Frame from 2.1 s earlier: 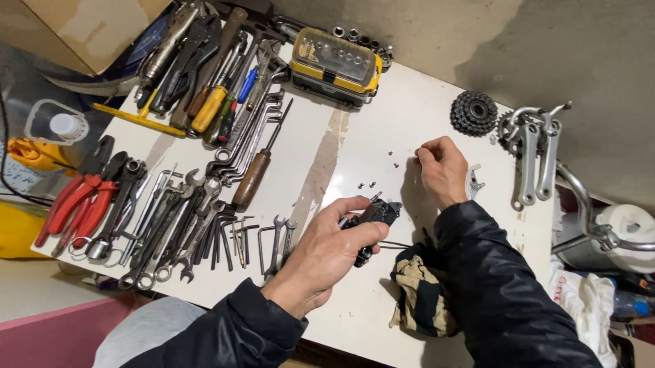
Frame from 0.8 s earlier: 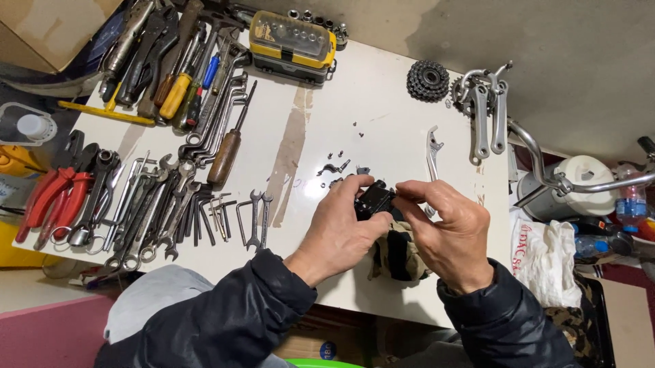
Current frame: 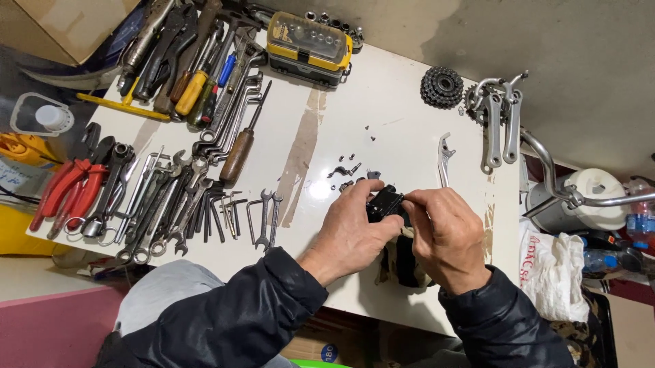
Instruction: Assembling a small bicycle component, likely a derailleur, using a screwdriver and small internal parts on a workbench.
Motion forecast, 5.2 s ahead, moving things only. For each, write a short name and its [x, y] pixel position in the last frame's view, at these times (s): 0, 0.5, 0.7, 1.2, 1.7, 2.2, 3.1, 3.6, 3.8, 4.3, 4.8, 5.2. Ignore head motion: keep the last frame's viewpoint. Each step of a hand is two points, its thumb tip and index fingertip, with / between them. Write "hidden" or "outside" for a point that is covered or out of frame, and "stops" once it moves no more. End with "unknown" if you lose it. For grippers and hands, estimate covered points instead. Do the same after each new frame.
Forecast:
left hand: [395, 220]/[377, 184] [399, 220]/[374, 187] [397, 220]/[376, 188] [400, 221]/[376, 189] [395, 222]/[375, 191] [396, 217]/[371, 185] [397, 211]/[371, 186] [399, 219]/[367, 186] [395, 221]/[368, 187] [397, 219]/[369, 190] [399, 220]/[372, 193] [397, 201]/[375, 190]
right hand: [408, 200]/[404, 200] [407, 198]/[404, 202] [403, 200]/[404, 203] [406, 199]/[405, 197] [405, 203]/[402, 201] [400, 200]/[406, 209] [406, 196]/[405, 186] [400, 195]/[398, 192] [398, 196]/[401, 198] [402, 196]/[400, 194] [401, 198]/[399, 198] [407, 198]/[405, 190]

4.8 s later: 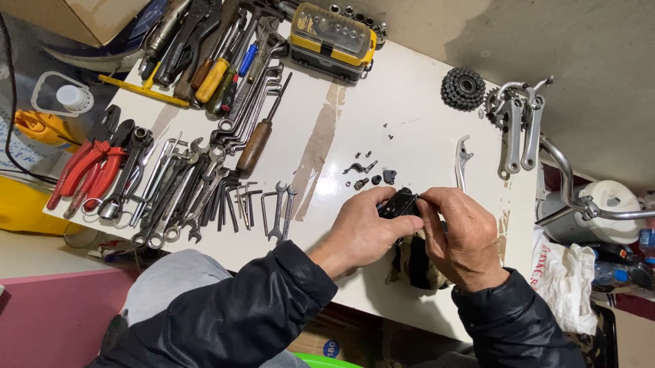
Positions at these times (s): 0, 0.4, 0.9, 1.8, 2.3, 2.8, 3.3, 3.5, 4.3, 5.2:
black brake master cylinder housing: [398, 203] [403, 202] [404, 202] [356, 175] [346, 163] [350, 163] [387, 178] [402, 192] [406, 201] [404, 200]
small dark screw: [385, 125] [385, 125] [385, 125] [385, 125] [379, 120] [396, 117] [456, 197] [467, 221] [442, 229] [436, 224]
left hand: [421, 221]/[391, 193] [420, 202]/[395, 190] [418, 206]/[400, 198] [359, 153]/[362, 160] [348, 155]/[344, 152] [354, 155]/[345, 150] [392, 171]/[373, 157] [411, 190]/[390, 168] [422, 209]/[396, 175] [418, 210]/[395, 177]
right hand: [423, 200]/[421, 199] [429, 200]/[427, 191] [425, 200]/[419, 195] [404, 139]/[409, 130] [385, 127]/[389, 121] [409, 119]/[410, 119] [459, 200]/[462, 185] [452, 213]/[470, 193] [429, 220]/[437, 208] [431, 214]/[427, 213]

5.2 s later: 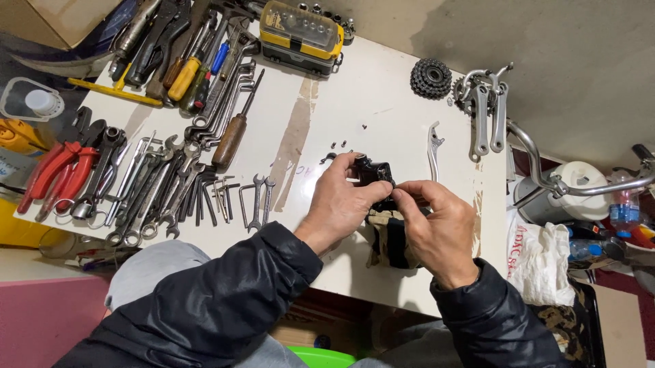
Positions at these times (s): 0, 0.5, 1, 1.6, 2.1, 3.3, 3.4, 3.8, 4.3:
black brake master cylinder housing: [375, 179] [374, 179] [372, 180] [327, 151] [335, 163] [357, 203] [354, 203] [358, 204] [362, 203]
black and tan rag: [392, 241] [392, 241] [392, 241] [387, 227] [476, 199] [490, 224] stops
yellow and black bit screwdriver: [399, 195] [399, 195] [399, 195] [399, 195] [399, 195] [422, 203] [434, 205] [442, 216] [437, 216]
left hand: [387, 187]/[365, 159] [387, 184]/[363, 160] [384, 184]/[361, 160] [327, 132]/[324, 134] [336, 150]/[339, 150] [368, 194]/[361, 181] [365, 190]/[360, 178] [371, 193]/[363, 178] [377, 206]/[364, 184]
right hand: [400, 190]/[397, 189] [396, 192]/[399, 192] [393, 190]/[395, 197] [397, 246]/[389, 215] [499, 197]/[505, 171] [419, 211]/[422, 199] [433, 212]/[429, 198] [439, 226]/[442, 205] [437, 223]/[436, 203]

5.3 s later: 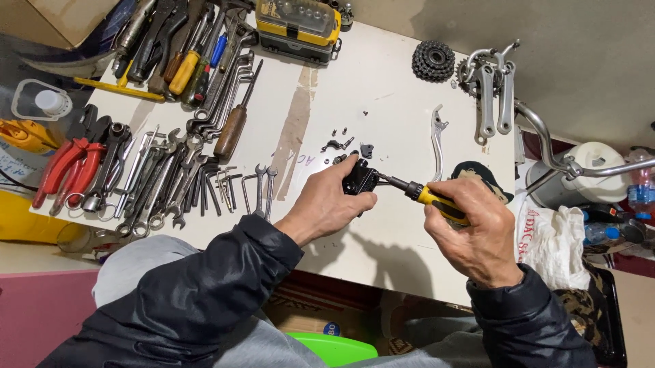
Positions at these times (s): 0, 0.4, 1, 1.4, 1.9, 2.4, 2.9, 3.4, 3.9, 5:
yellow and black bit screwdriver: [430, 197] [423, 197] [415, 207] [414, 209] [410, 212] [409, 212] [405, 213] [401, 215] stops
left hand: [374, 199]/[352, 158] [365, 201]/[348, 157] [358, 201]/[350, 155] [359, 203]/[351, 157] stops
right hand: [424, 203]/[427, 184] [430, 200]/[430, 184] [412, 204]/[415, 209] [401, 213]/[416, 212] [404, 208]/[411, 218] [405, 207]/[409, 216] [409, 203]/[409, 215] [403, 203]/[408, 226] [401, 208]/[403, 214] [392, 222]/[409, 216]

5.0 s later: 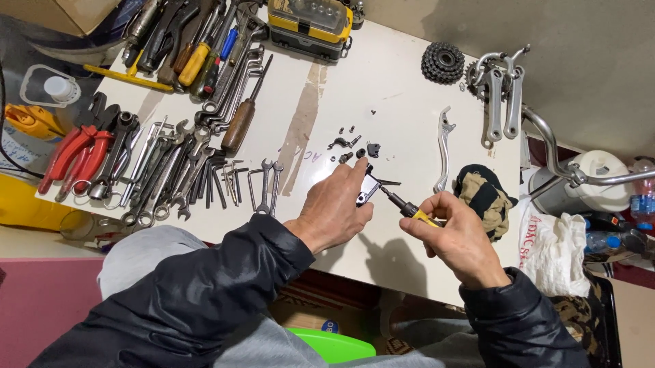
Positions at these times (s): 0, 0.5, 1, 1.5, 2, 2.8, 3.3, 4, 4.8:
right hand: [399, 221]/[416, 215] [404, 215]/[417, 217] [403, 209]/[410, 219] [406, 207]/[408, 230] [411, 205]/[411, 225] [408, 206]/[410, 231] [407, 208]/[407, 230] [403, 217]/[415, 222] [396, 225]/[413, 215]

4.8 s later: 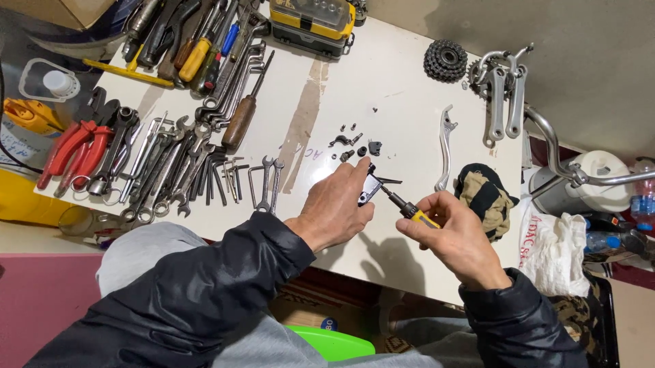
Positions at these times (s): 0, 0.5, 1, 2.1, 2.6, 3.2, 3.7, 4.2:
black brake master cylinder housing: [368, 187] [368, 188] [369, 188] [367, 188] [366, 182] [381, 189] [385, 197] [378, 197]
yellow and black bit screwdriver: [418, 217] [419, 214] [417, 213] [415, 222] [421, 213] [403, 217] [410, 211] [424, 209]
left hand: [364, 204]/[364, 158] [365, 206]/[365, 160] [365, 206]/[365, 160] [364, 206]/[364, 162] [381, 196]/[358, 157] [393, 186]/[371, 165] [396, 183]/[376, 170] [391, 191]/[362, 166]
right hand: [398, 224]/[415, 214] [402, 218]/[417, 214] [406, 211]/[413, 222] [410, 202]/[408, 229] [421, 201]/[407, 195] [392, 201]/[387, 199] [393, 202]/[390, 194] [411, 189]/[408, 196]

